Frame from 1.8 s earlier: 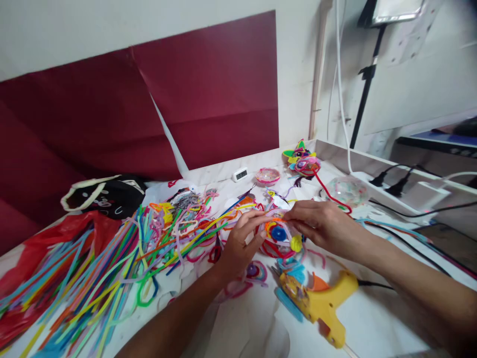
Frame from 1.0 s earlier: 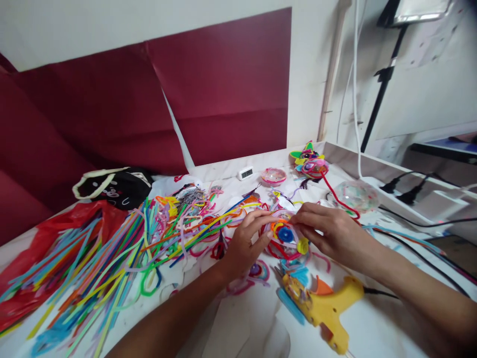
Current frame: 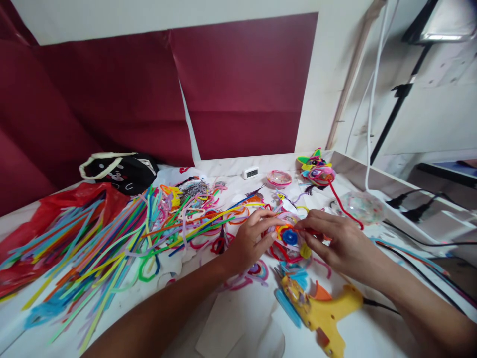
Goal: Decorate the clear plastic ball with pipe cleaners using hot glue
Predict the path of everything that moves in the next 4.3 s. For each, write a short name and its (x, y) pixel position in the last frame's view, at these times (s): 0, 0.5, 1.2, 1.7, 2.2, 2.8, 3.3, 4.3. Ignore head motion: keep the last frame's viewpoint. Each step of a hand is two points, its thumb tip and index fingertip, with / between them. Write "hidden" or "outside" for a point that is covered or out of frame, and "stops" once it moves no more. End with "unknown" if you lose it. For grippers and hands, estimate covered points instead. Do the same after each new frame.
right hand: (306, 234)/(295, 235) (303, 233)/(295, 232) (298, 231)/(288, 232) (294, 227)/(287, 229) stops

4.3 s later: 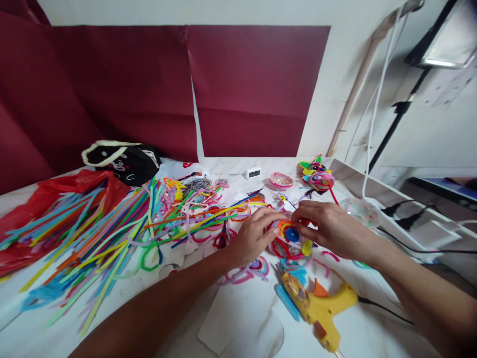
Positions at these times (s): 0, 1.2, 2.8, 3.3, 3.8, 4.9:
red-handled scissors: hidden hidden hidden (350, 269) (333, 270) (327, 269)
left hand: (278, 229)/(288, 220) (280, 227)/(282, 233) (272, 224)/(274, 231) (273, 226)/(277, 233) (276, 230)/(279, 237) (278, 233)/(280, 241)

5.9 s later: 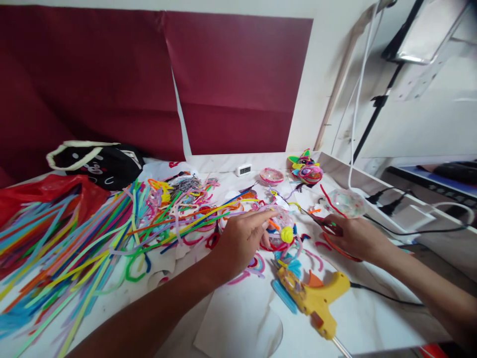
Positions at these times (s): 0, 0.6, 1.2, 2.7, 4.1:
short orange pipe cleaner: hidden (274, 225) (279, 222) (263, 213) (268, 224)
red-handled scissors: (326, 226) (320, 241) stops
left hand: (267, 223)/(283, 217) (273, 228)/(281, 218) (270, 228)/(273, 231) (253, 223)/(261, 210) (264, 229)/(267, 220)
right hand: (326, 231)/(325, 225) (281, 232)/(283, 241) (283, 236)/(287, 230) (272, 214)/(274, 214) (273, 219)/(273, 222)

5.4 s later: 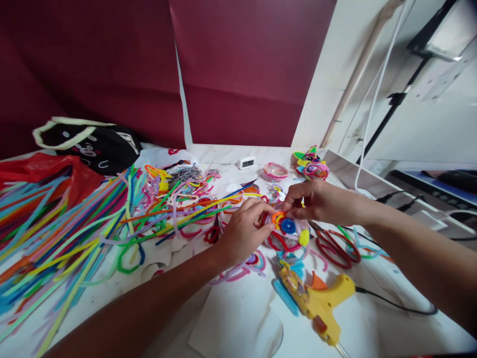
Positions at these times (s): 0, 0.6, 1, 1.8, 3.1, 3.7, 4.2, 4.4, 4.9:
clear plastic ball decorated with pipe cleaners: (288, 229) (290, 229) (290, 229) (289, 232) (297, 232) (314, 231) (314, 232) (316, 235) (316, 239)
left hand: (270, 226)/(277, 217) (271, 226)/(280, 217) (273, 226)/(281, 217) (272, 227)/(280, 221) (278, 230)/(281, 224) (275, 224)/(277, 221) (274, 224)/(284, 216) (275, 225)/(286, 218) (278, 226)/(290, 218)
right hand: (290, 216)/(285, 216) (291, 217)/(286, 217) (292, 215)/(285, 217) (290, 219)/(285, 218) (291, 219)/(284, 219) (292, 218)/(283, 218) (292, 220)/(283, 215) (292, 221)/(285, 216) (313, 219)/(290, 216)

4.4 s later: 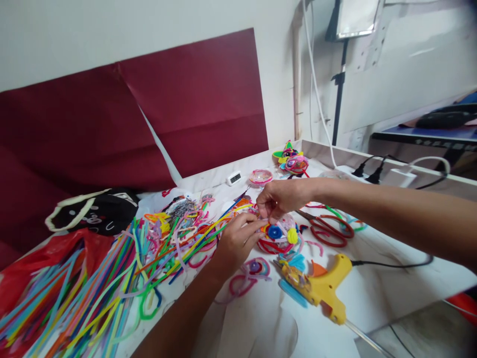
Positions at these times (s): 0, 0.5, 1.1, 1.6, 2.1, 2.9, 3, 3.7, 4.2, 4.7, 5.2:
right hand: (274, 224)/(267, 221) (287, 217)/(269, 220) (286, 223)/(272, 226) (294, 225)/(278, 227) (293, 226)/(278, 229) (295, 224)/(280, 215) (295, 226)/(280, 213) (292, 238)/(278, 215) (292, 239)/(276, 216) (291, 239)/(275, 215) (346, 290)/(311, 272)

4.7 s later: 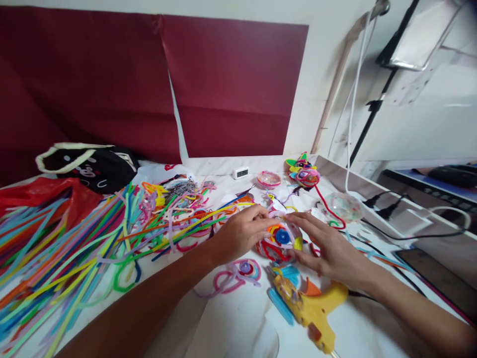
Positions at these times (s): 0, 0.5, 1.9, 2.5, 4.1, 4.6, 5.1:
yellow hot glue gun: (313, 307) (308, 309) (331, 315) (347, 297) hidden hidden (332, 227)
light blue pipe cleaner petal: (281, 306) (281, 306) (296, 310) (309, 285) (231, 244) hidden hidden
left hand: (268, 232)/(282, 223) (268, 232)/(282, 223) (270, 232)/(282, 224) (269, 231)/(281, 223) (225, 243)/(221, 254) (262, 240)/(269, 225) (265, 232)/(270, 224)
right hand: (294, 249)/(283, 220) (341, 318)/(308, 289) (351, 333)/(321, 292) (351, 320)/(330, 279) unknown

